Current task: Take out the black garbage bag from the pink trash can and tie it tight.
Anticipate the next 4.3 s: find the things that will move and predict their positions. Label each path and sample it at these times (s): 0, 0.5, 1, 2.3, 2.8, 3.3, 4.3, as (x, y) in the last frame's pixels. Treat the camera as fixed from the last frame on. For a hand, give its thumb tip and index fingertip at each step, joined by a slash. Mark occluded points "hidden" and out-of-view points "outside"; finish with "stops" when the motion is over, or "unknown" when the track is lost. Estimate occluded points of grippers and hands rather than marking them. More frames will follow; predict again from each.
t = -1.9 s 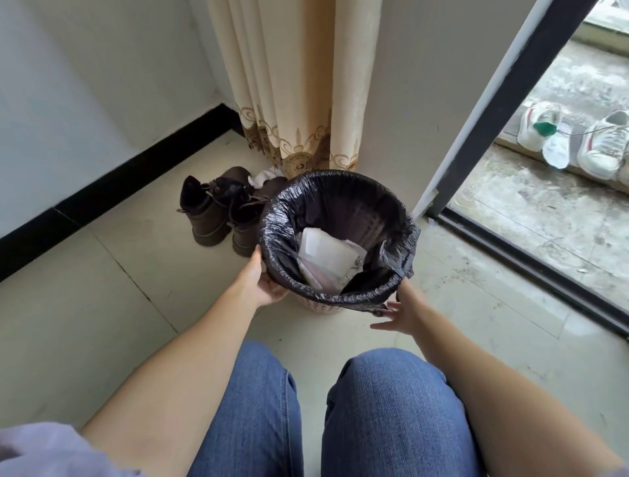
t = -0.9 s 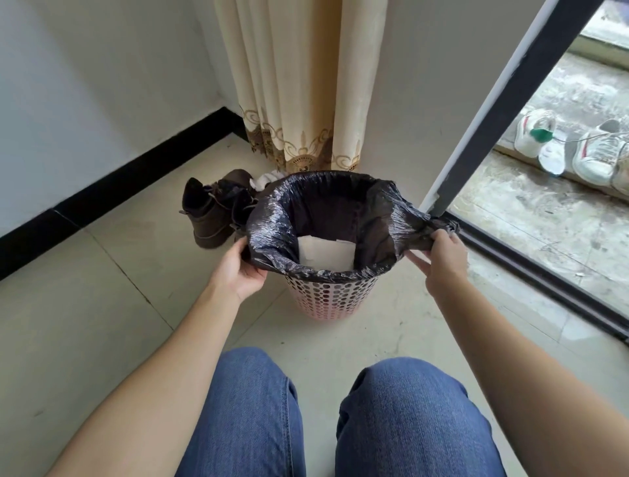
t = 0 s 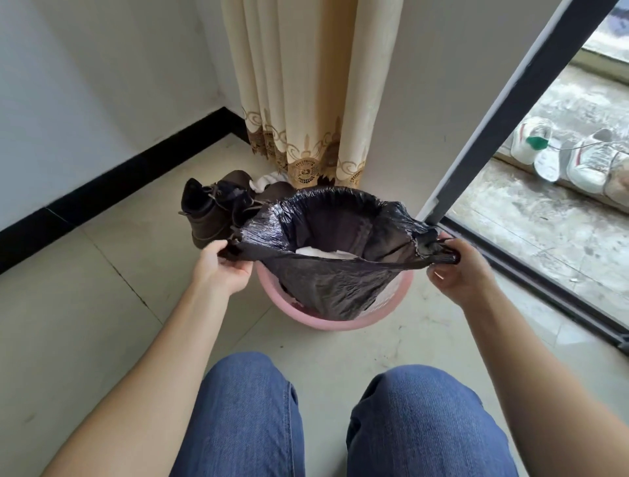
black garbage bag: (334, 252) (332, 243) (334, 247) (529, 167) (560, 367) (534, 406) (525, 412)
left hand: (234, 240)/(239, 236) (225, 178)/(229, 163) (328, 169)/(347, 168) (274, 273)/(270, 272) (270, 273)/(263, 268) (546, 354)/(532, 302) (577, 338)/(613, 334)
right hand: (436, 244)/(438, 238) (444, 173)/(441, 166) (328, 184)/(330, 169) outside outside/(621, 223) (571, 311)/(564, 301) (579, 333)/(570, 362)

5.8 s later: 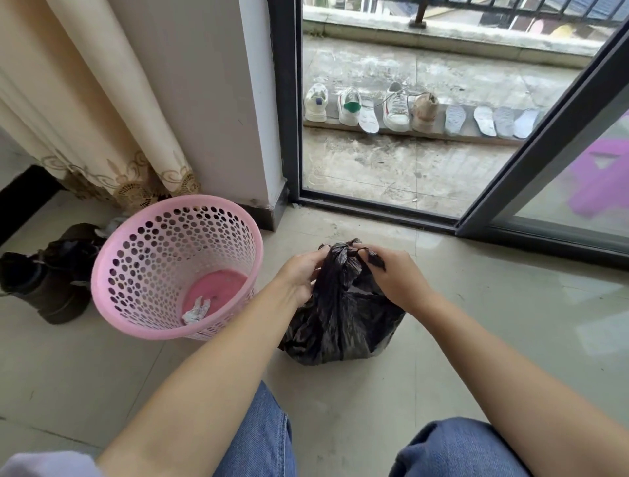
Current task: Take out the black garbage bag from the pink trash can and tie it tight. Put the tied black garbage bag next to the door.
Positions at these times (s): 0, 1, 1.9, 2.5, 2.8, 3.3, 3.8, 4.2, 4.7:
black garbage bag: (341, 310) (344, 311) (347, 317) (411, 232) hidden hidden hidden hidden hidden
left hand: (329, 248)/(336, 255) (264, 294)/(262, 293) (349, 256)/(359, 233) (384, 161)/(385, 170) outside unknown
right hand: (362, 252)/(356, 249) (441, 276)/(436, 283) (352, 275)/(347, 264) (416, 165)/(423, 160) unknown

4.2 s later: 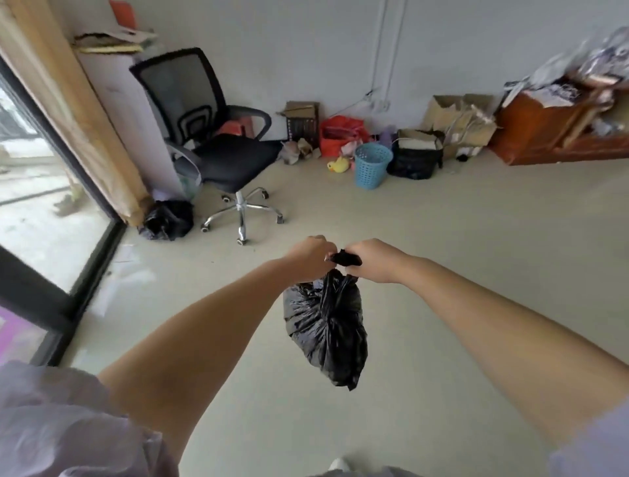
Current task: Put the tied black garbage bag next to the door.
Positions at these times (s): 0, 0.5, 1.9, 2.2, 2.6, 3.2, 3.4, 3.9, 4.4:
black garbage bag: (328, 327) (460, 237) outside outside outside outside outside outside outside
left hand: (333, 260)/(335, 255) (466, 189)/(465, 189) outside outside outside outside outside outside outside
right hand: (347, 268)/(353, 267) (476, 194)/(482, 197) outside outside outside outside outside outside outside

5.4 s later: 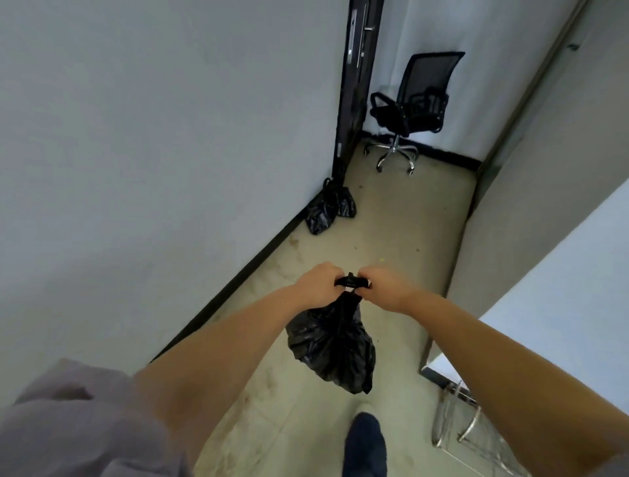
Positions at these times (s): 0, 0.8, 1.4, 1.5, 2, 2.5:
black garbage bag: (333, 339) (340, 183) (318, 183) (315, 191) (308, 213) (307, 218)
left hand: (340, 283)/(334, 290) (328, 160)/(326, 165) (286, 149)/(285, 146) (282, 159)/(282, 154) (273, 173)/(274, 161) (276, 172)/(277, 158)
right hand: (356, 287)/(362, 289) (341, 164)/(346, 165) (316, 171)/(317, 174) (313, 178)/(315, 181) (307, 200)/(311, 201) (308, 204)/(309, 203)

